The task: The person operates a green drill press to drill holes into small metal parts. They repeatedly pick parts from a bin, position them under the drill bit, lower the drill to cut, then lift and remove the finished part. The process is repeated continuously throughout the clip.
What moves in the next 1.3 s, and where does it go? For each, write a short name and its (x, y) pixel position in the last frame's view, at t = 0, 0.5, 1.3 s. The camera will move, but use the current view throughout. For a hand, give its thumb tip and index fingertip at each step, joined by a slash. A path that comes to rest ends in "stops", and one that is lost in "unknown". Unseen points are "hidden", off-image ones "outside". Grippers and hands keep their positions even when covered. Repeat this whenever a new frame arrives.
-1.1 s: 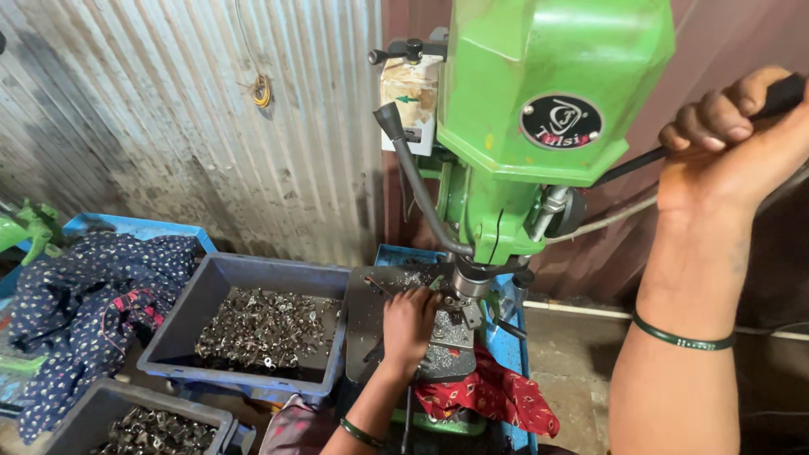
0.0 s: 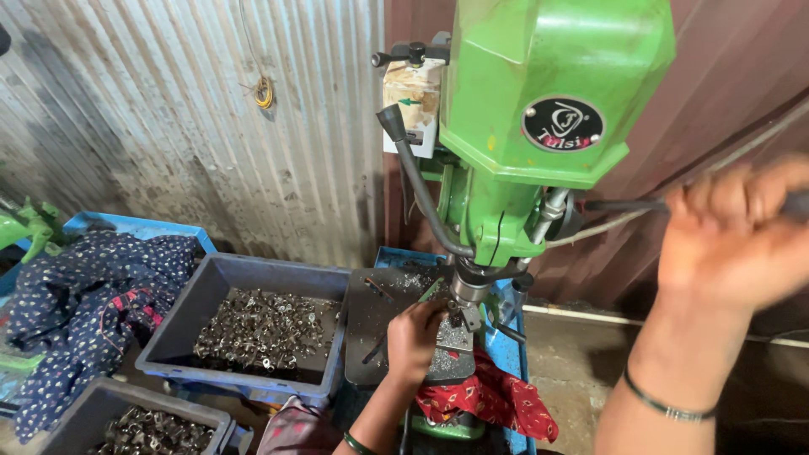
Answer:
black drill press feed lever: (670, 205) (646, 269) (662, 177)
left hand: (444, 314)/(443, 301) (442, 311)/(442, 299) (402, 337)/(390, 315)
right hand: outside/(755, 230) (775, 340)/(698, 337) (757, 137)/(745, 179)

